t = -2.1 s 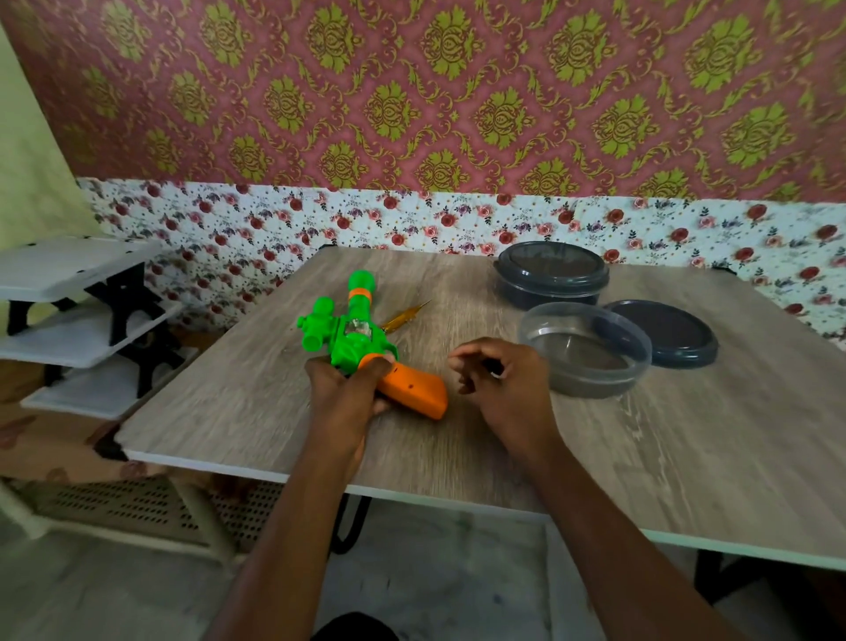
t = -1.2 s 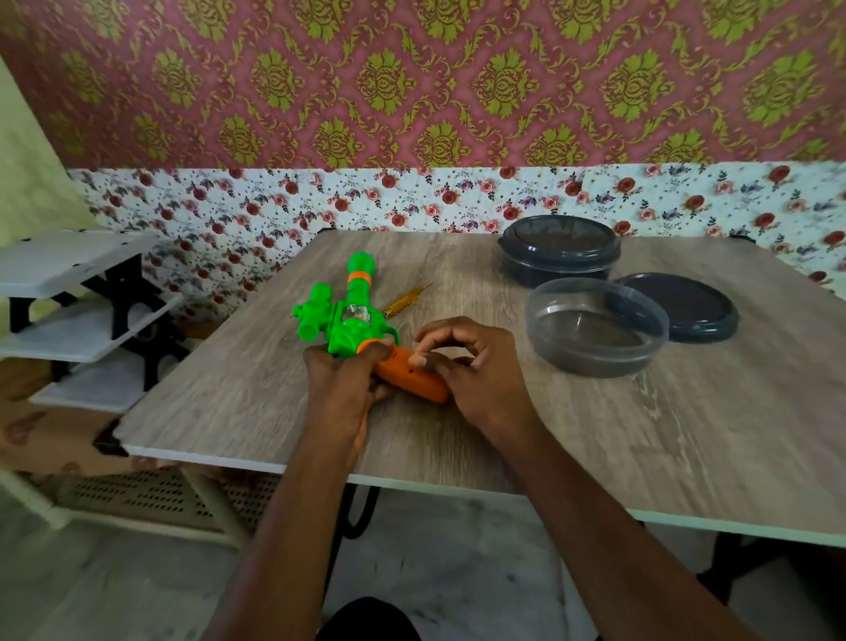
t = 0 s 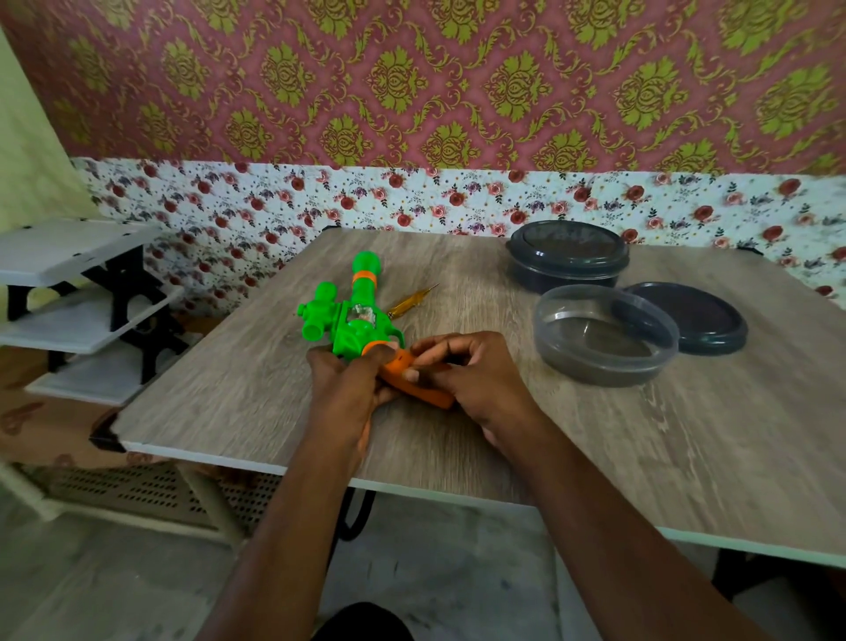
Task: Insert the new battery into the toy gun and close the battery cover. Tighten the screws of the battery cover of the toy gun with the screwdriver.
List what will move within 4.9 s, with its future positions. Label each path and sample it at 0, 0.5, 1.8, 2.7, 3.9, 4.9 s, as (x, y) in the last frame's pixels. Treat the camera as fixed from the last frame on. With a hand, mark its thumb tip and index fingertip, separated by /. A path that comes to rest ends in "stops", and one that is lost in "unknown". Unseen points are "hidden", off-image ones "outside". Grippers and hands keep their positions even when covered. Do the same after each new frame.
yellow screwdriver: (410, 303) (410, 303) (410, 303) (410, 303) (405, 305) (427, 283)
left hand: (399, 343)/(368, 337) (394, 350)/(363, 340) (395, 349)/(361, 338) (392, 349)/(369, 340) (382, 346)/(348, 341) (390, 333)/(378, 330)
right hand: (409, 372)/(415, 368) (409, 381)/(415, 368) (427, 381)/(416, 367) (417, 382)/(420, 373) (438, 312)/(418, 304) (451, 308)/(437, 278)

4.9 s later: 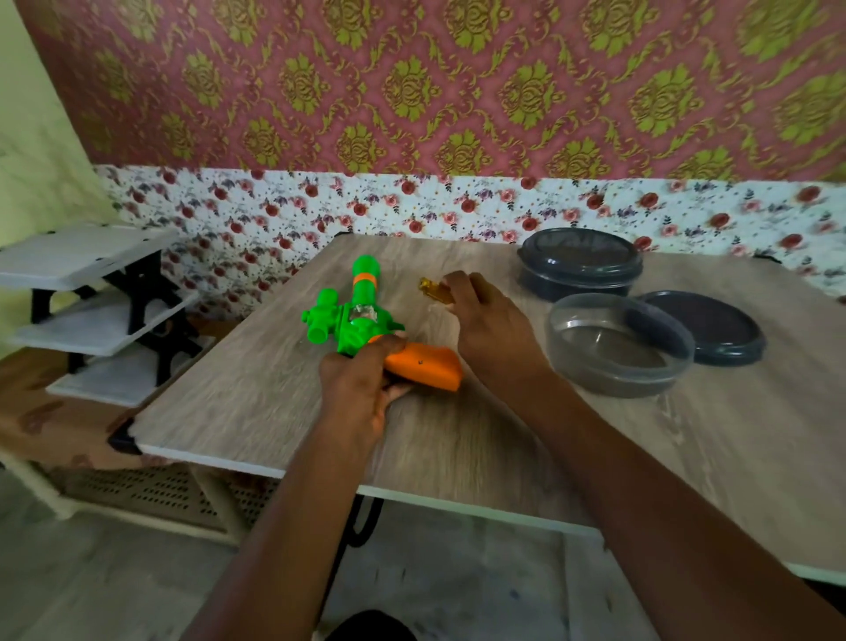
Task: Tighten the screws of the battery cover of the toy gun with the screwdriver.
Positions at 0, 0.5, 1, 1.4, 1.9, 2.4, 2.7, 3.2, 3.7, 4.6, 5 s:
green and orange toy gun: (366, 330) (387, 320) stops
yellow screwdriver: (439, 291) (493, 287) (493, 307) (490, 309) (478, 296) (466, 299) (466, 301) stops
left hand: (402, 341)/(390, 337) (423, 338)/(422, 329) stops
right hand: (462, 316)/(449, 287) (490, 293)/(491, 279) (489, 297)/(492, 300) (484, 302)/(486, 302) (461, 301)/(492, 247) (470, 290)/(477, 247) (476, 283)/(471, 256) (476, 279)/(476, 250) (482, 280)/(471, 248) (478, 278)/(478, 251) (475, 279)/(471, 260)

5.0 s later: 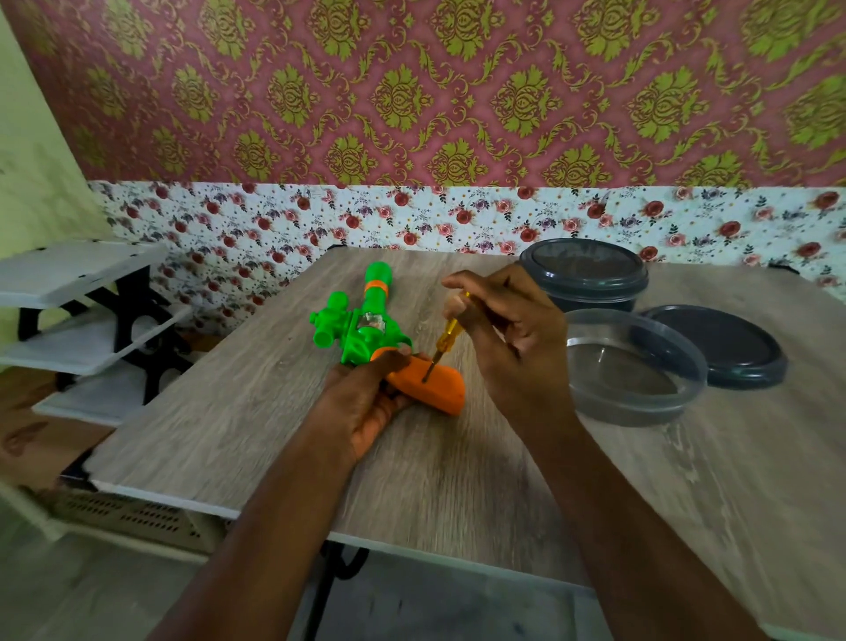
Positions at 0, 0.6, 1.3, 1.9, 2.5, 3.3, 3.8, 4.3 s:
right hand: (456, 297)/(453, 276) (462, 301)/(454, 270) (463, 310)/(446, 273) (456, 309)/(447, 270) (463, 298)/(448, 271) (463, 300)/(448, 268) (459, 307)/(439, 277) (445, 301)/(435, 284)

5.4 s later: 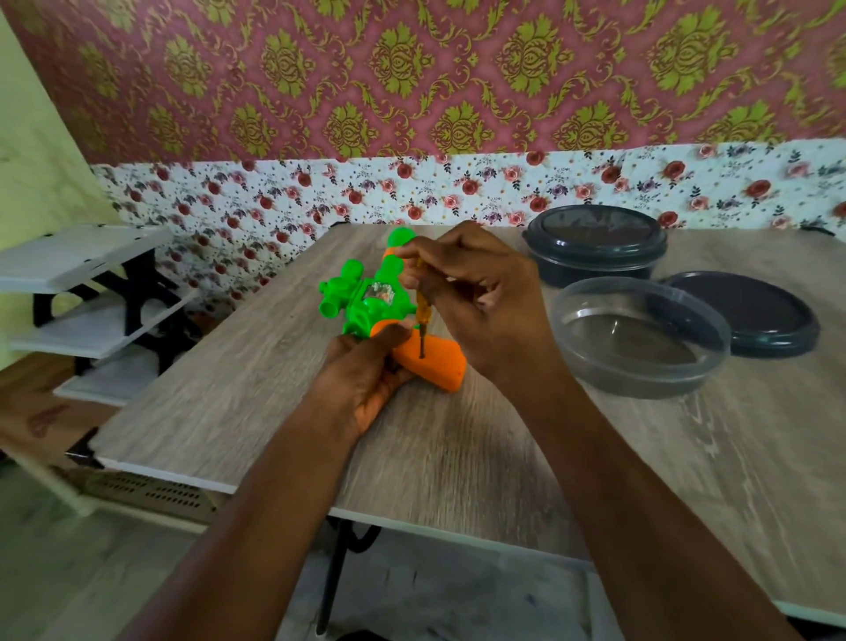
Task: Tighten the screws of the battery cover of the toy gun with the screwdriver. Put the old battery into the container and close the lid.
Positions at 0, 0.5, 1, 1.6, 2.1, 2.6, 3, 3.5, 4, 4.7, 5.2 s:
green and orange toy gun: (382, 313) (380, 313) (380, 311) (382, 314) (360, 323) stops
yellow screwdriver: (423, 304) (430, 303) (432, 302) (451, 298) hidden hidden hidden hidden (458, 328) stops
clear round plastic container: (638, 337) (638, 337) (638, 337) (638, 337) (638, 337) (638, 337) (638, 337) (638, 337) (638, 337) (617, 333) (603, 332)
left hand: (407, 332)/(410, 325) (409, 332)/(411, 323) (406, 334)/(406, 324) (411, 333)/(407, 321) (388, 333)/(360, 358) (377, 330)/(342, 335) (374, 325)/(339, 353) (453, 330)/(454, 314) (648, 361)/(586, 327) (606, 362)/(560, 316) (597, 359)/(553, 316)
right hand: (415, 270)/(410, 247) (437, 272)/(420, 251) (421, 278)/(429, 256) (470, 274)/(470, 243) (444, 315)/(430, 307) (453, 371)/(427, 357) (451, 366)/(424, 337) (514, 328)/(498, 299) (758, 331)/(755, 309) (708, 346)/(730, 333) (707, 359)/(718, 331)

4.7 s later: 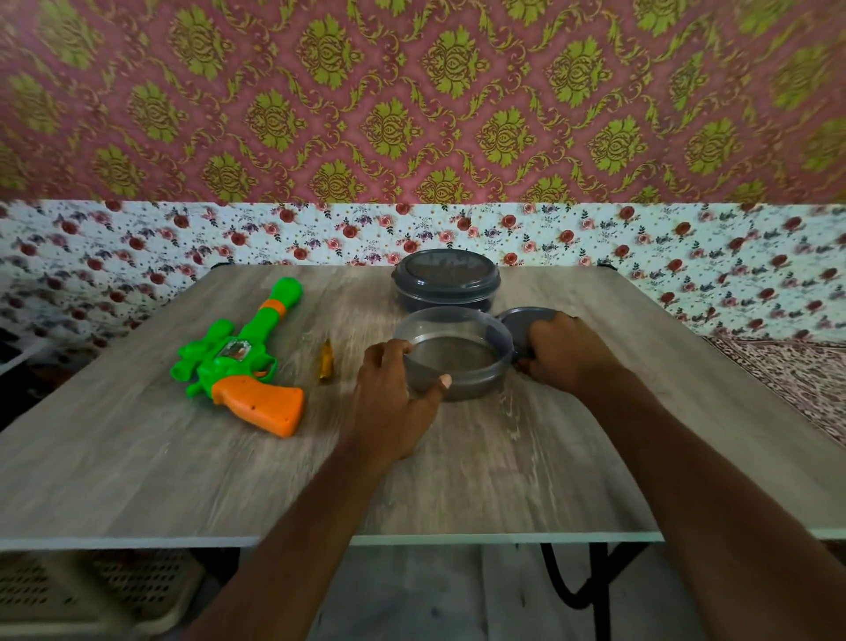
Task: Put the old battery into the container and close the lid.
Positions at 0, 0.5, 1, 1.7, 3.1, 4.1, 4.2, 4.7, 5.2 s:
clear round plastic container: (453, 353) (443, 353) (440, 352) (449, 364) (456, 376) (458, 387) (460, 386) (459, 382) (443, 396)
dark grey round lid: (531, 330) (529, 332) (526, 333) (467, 322) (459, 338) (459, 344) (459, 342) (460, 335) (444, 345)
left hand: (443, 377)/(410, 343) (435, 375)/(404, 344) (432, 372)/(403, 343) (417, 353)/(401, 319) (434, 357)/(398, 322) (443, 375)/(425, 335) (432, 373)/(401, 326) (396, 337)/(411, 328) (403, 346)/(409, 349)
right hand: (518, 358)/(533, 347) (517, 368)/(525, 346) (512, 371)/(519, 341) (499, 337)/(493, 317) (499, 323)/(514, 315) (496, 334)/(495, 352) (497, 334)/(498, 348) (501, 311)/(515, 321) (475, 324)/(468, 332)

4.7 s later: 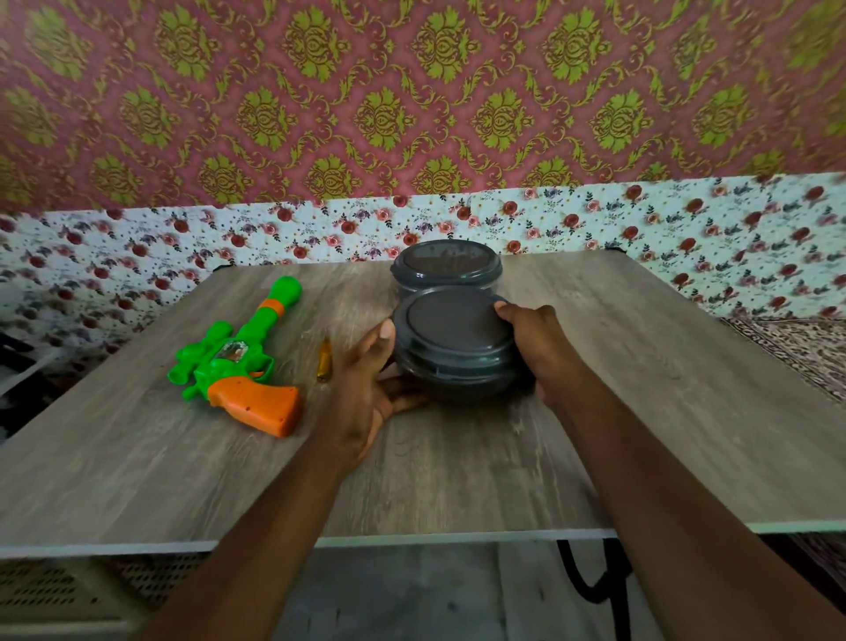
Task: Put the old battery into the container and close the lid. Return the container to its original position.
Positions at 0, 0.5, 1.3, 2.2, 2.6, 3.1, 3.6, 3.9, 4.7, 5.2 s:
yellow screwdriver: (324, 357) (324, 357) (324, 357) (346, 310) (356, 289) hidden hidden hidden hidden hidden
clear round plastic container: (460, 375) (443, 390) (451, 400) (453, 375) (452, 377) (439, 361) (383, 261) (377, 243) (205, 136) outside
dark grey round lid: (459, 326) (442, 338) (451, 344) (451, 333) (451, 332) (438, 313) (381, 220) (377, 206) (211, 101) outside
larger round container with dark lid: (447, 266) (447, 266) (447, 266) (447, 266) (447, 266) (447, 266) (454, 263) (458, 238) (386, 52) (143, 32)
left hand: (390, 331)/(406, 321) (399, 340)/(406, 344) (417, 341)/(410, 326) (340, 366)/(316, 333) (352, 316)/(341, 301) (409, 301)/(394, 323) (352, 214)/(346, 232) (347, 201)/(349, 225) (140, 62)/(151, 110) outside
right hand: (500, 299)/(517, 310) (473, 314)/(467, 323) (481, 310)/(469, 322) (489, 315)/(481, 316) (492, 314)/(483, 314) (501, 283)/(484, 296) (464, 253)/(496, 284) (478, 259)/(484, 276) (430, 77)/(456, 120) (207, 84)/(233, 80)

